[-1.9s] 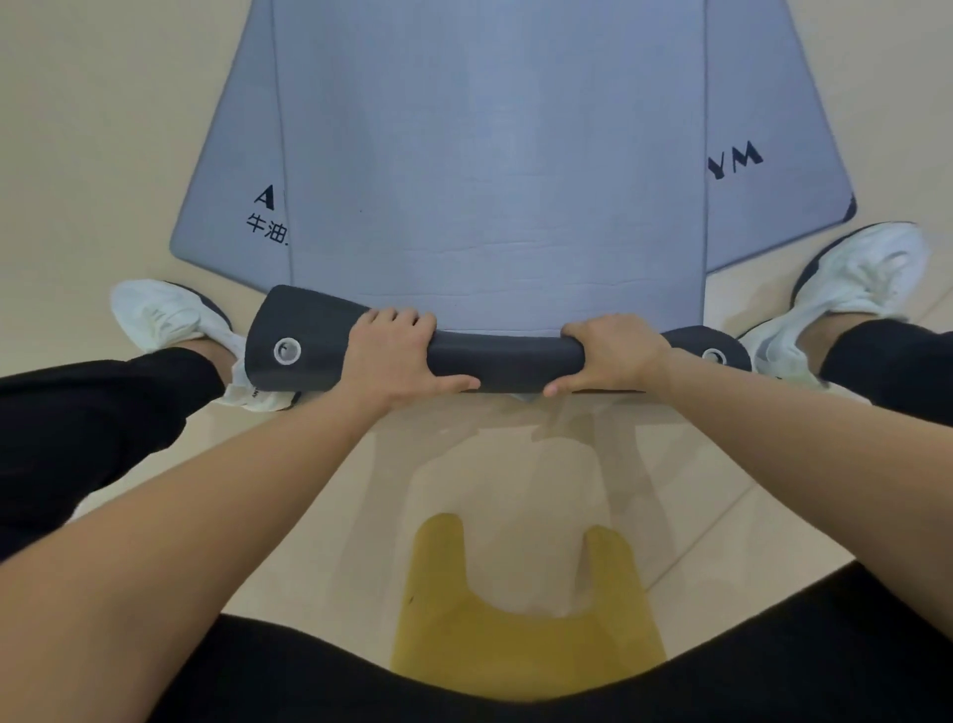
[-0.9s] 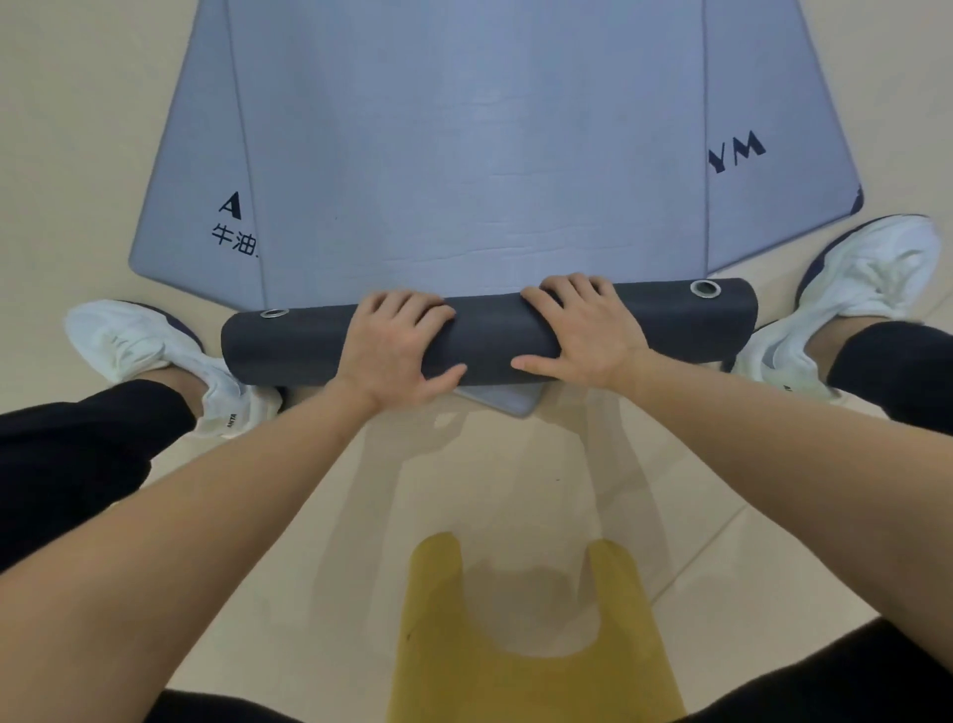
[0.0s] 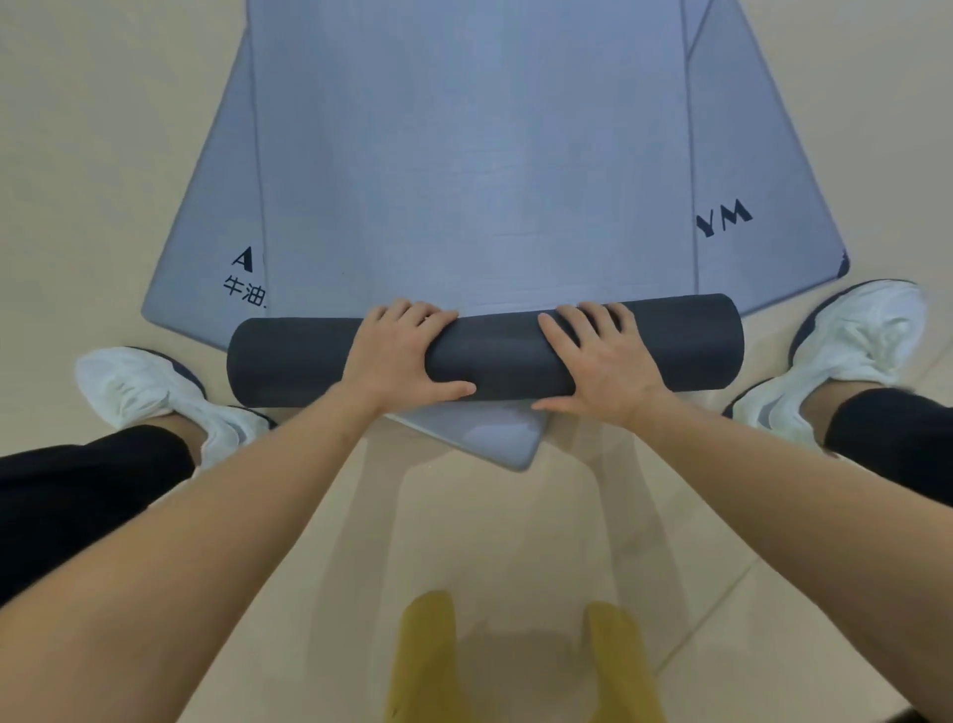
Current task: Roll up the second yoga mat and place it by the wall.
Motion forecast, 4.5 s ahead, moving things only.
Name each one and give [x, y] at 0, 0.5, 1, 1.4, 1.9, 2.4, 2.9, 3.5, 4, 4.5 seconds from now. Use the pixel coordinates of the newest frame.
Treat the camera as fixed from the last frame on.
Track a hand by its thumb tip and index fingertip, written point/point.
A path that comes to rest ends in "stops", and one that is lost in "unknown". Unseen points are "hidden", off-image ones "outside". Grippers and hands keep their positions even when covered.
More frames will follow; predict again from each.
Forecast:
blue-gray yoga mat with black underside: [476, 209] [473, 165] [475, 112] [476, 108] [473, 127] [475, 130] [480, 267] [475, 281] [474, 279] [477, 264]
left hand: [472, 386]/[448, 318] [489, 345]/[457, 280] [487, 253]/[466, 218] [477, 258]/[456, 207] [477, 291]/[451, 179] [464, 323]/[456, 230] [481, 551]/[474, 460] [478, 540]/[470, 456] [477, 503]/[468, 440] [481, 468]/[457, 398]
right hand: [537, 406]/[554, 320] [529, 332]/[533, 267] [521, 315]/[550, 227] [519, 278]/[543, 197] [523, 282]/[539, 180] [534, 325]/[533, 226] [555, 553]/[538, 451] [543, 528]/[532, 446] [550, 545]/[534, 440] [556, 495]/[522, 383]

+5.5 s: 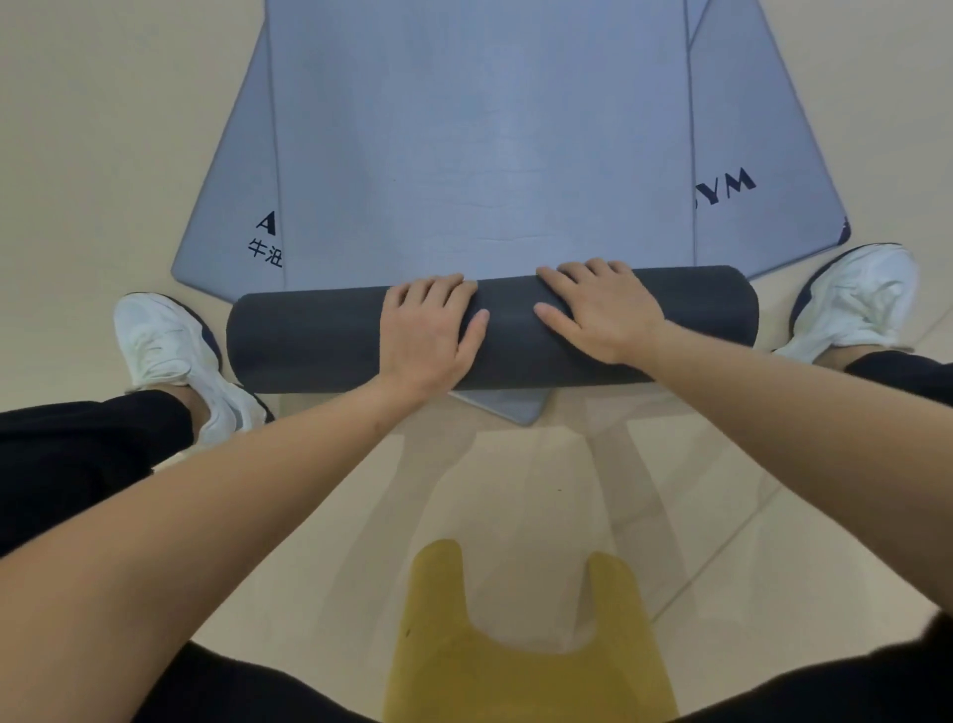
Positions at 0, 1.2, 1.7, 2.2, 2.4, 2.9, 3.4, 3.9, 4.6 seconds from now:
blue-gray yoga mat with black underside: [485, 209] [483, 148] [476, 123] [466, 103] [467, 116] [473, 288] [470, 286] [466, 279] [468, 247]
left hand: [477, 311]/[463, 291] [470, 280]/[448, 216] [482, 247]/[450, 152] [472, 239]/[452, 133] [468, 255]/[448, 161] [472, 426]/[469, 352] [490, 409]/[479, 342] [483, 313]/[477, 272] [470, 298]/[456, 251]
right hand: [539, 303]/[549, 272] [548, 209]/[556, 173] [539, 228]/[570, 153] [550, 235]/[563, 119] [551, 254]/[566, 150] [565, 418]/[555, 331] [563, 392]/[543, 301] [527, 349]/[539, 287] [511, 246]/[522, 216]

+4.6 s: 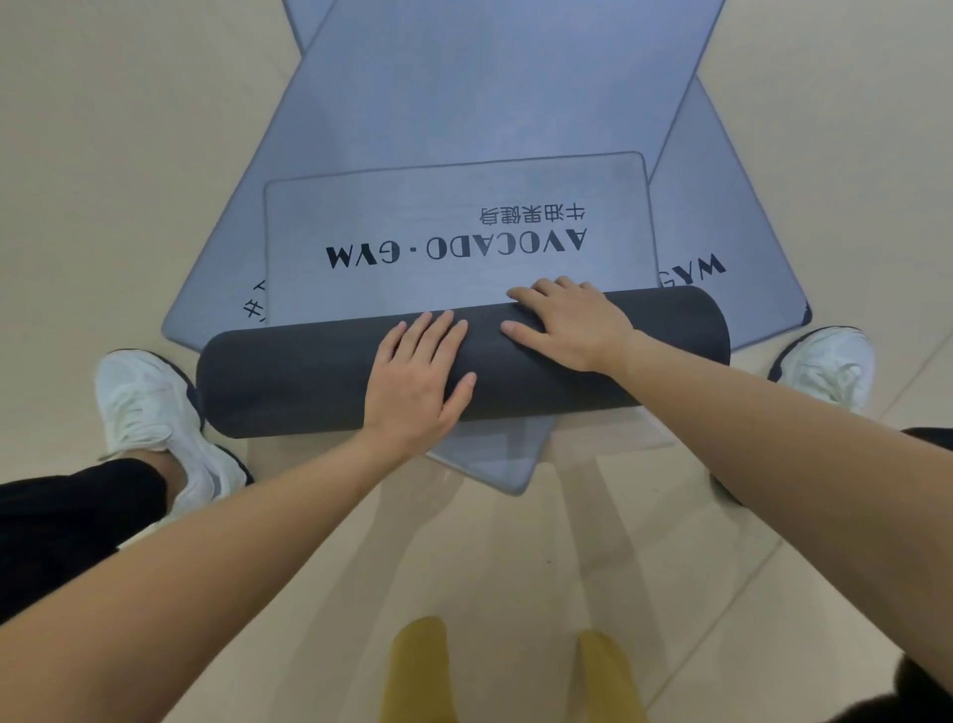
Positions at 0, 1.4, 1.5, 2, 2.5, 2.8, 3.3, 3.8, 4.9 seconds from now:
blue-gray yoga mat with black underside: [465, 321] [475, 239] [472, 237] [470, 295] [468, 396] [467, 368] [480, 313] [468, 286] [462, 243]
left hand: [465, 369]/[453, 324] [470, 305]/[439, 191] [467, 302]/[441, 186] [458, 351]/[446, 258] [453, 439]/[447, 352] [472, 439]/[456, 348] [487, 337]/[460, 256] [550, 392]/[505, 326] [555, 394]/[487, 351]
right hand: [506, 321]/[515, 292] [531, 287]/[535, 186] [540, 296]/[535, 179] [532, 348]/[534, 259] [542, 442]/[537, 343] [540, 373]/[559, 282] [610, 372]/[610, 266] [594, 334]/[604, 253] [589, 376]/[616, 298]

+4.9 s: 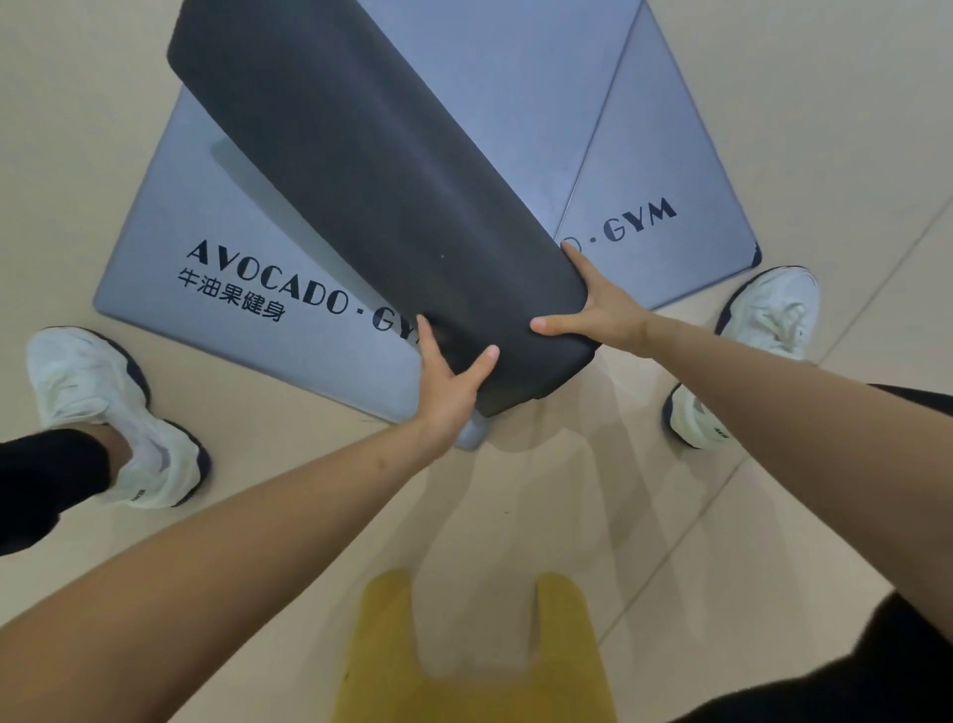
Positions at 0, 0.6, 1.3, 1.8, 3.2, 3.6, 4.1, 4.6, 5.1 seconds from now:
blue-gray yoga mat with black underside: [390, 194] [380, 142] [352, 59] [408, 8] outside outside outside outside outside
left hand: [497, 347]/[429, 308] [361, 242]/[335, 215] outside unknown
right hand: [528, 326]/[559, 247] [458, 220]/[478, 177] [212, 111]/outside unknown

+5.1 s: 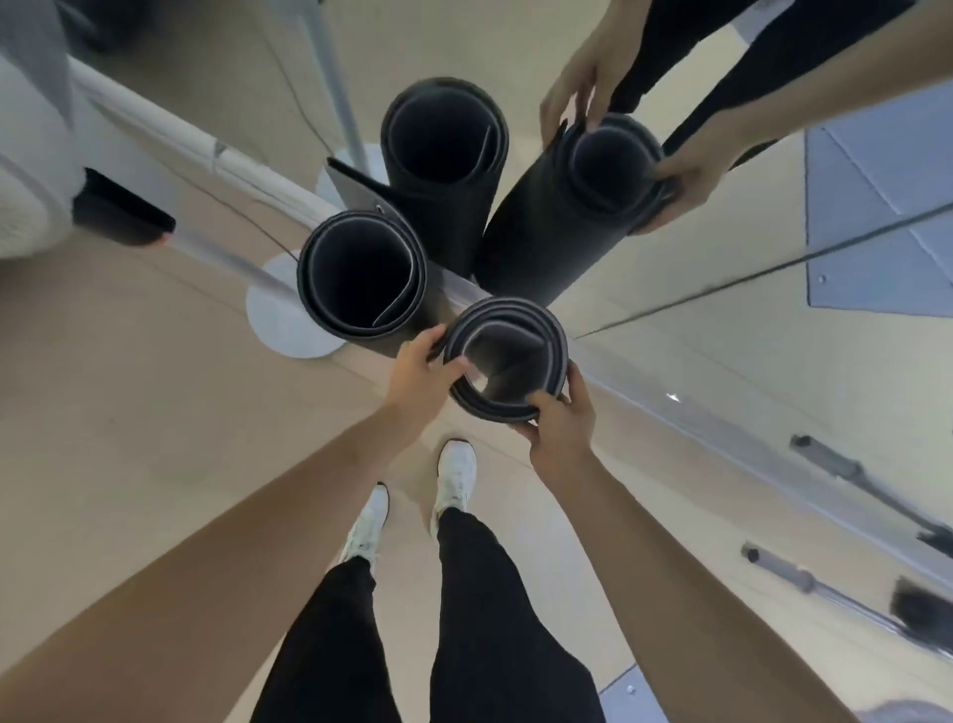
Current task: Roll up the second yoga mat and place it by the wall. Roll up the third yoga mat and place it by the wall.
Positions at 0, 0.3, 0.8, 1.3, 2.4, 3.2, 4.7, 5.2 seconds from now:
blue-gray yoga mat with black underside: [505, 358] [486, 331] [486, 328] [486, 328] [486, 328] hidden hidden hidden
left hand: [461, 364]/[447, 333] [466, 386]/[449, 324] [452, 408]/[454, 385] [424, 547]/[435, 530] outside outside outside outside
right hand: [523, 407]/[551, 360] [507, 363]/[528, 348] [538, 385]/[548, 377] [521, 567]/[522, 549] outside outside outside outside

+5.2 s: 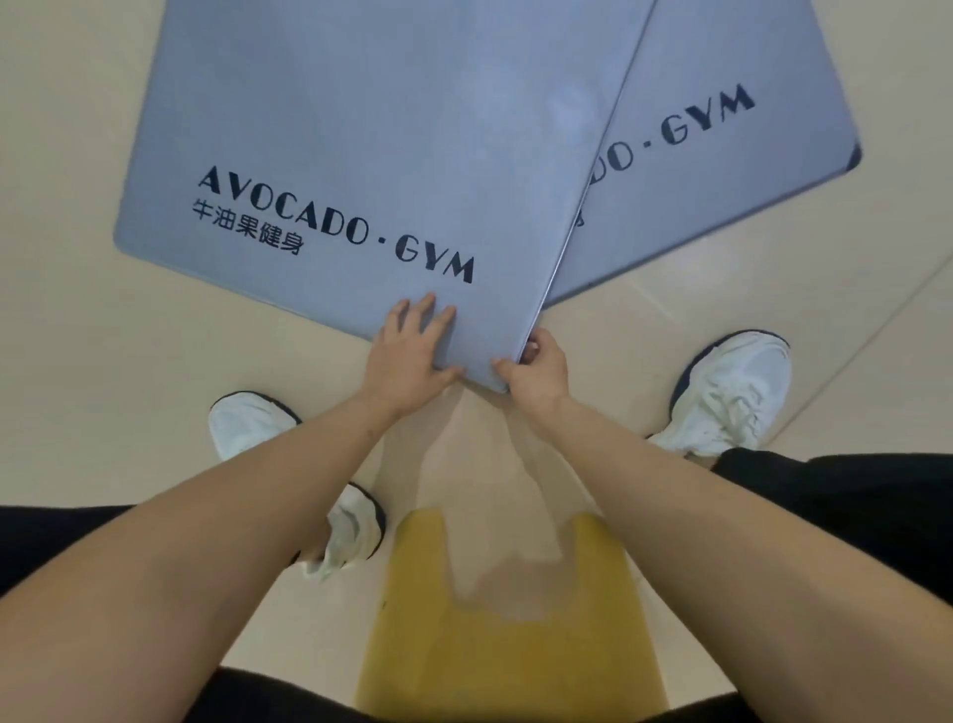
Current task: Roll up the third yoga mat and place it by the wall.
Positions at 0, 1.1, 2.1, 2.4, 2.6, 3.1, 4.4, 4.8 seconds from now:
blue-gray yoga mat with black underside: [372, 164] outside outside outside outside [572, 4] [543, 139] [543, 149]
left hand: [462, 367]/[446, 307] [590, 137]/[565, 111] [495, 197]/[431, 118] [515, 130]/[439, 114] [541, 81]/[474, 73] [520, 211]/[507, 161] [496, 385]/[487, 337] [501, 365]/[460, 328]
right hand: [494, 367]/[509, 340] outside outside outside [820, 246]/[940, 92] [627, 316]/[688, 173] [568, 391]/[585, 354] [559, 369]/[587, 349]

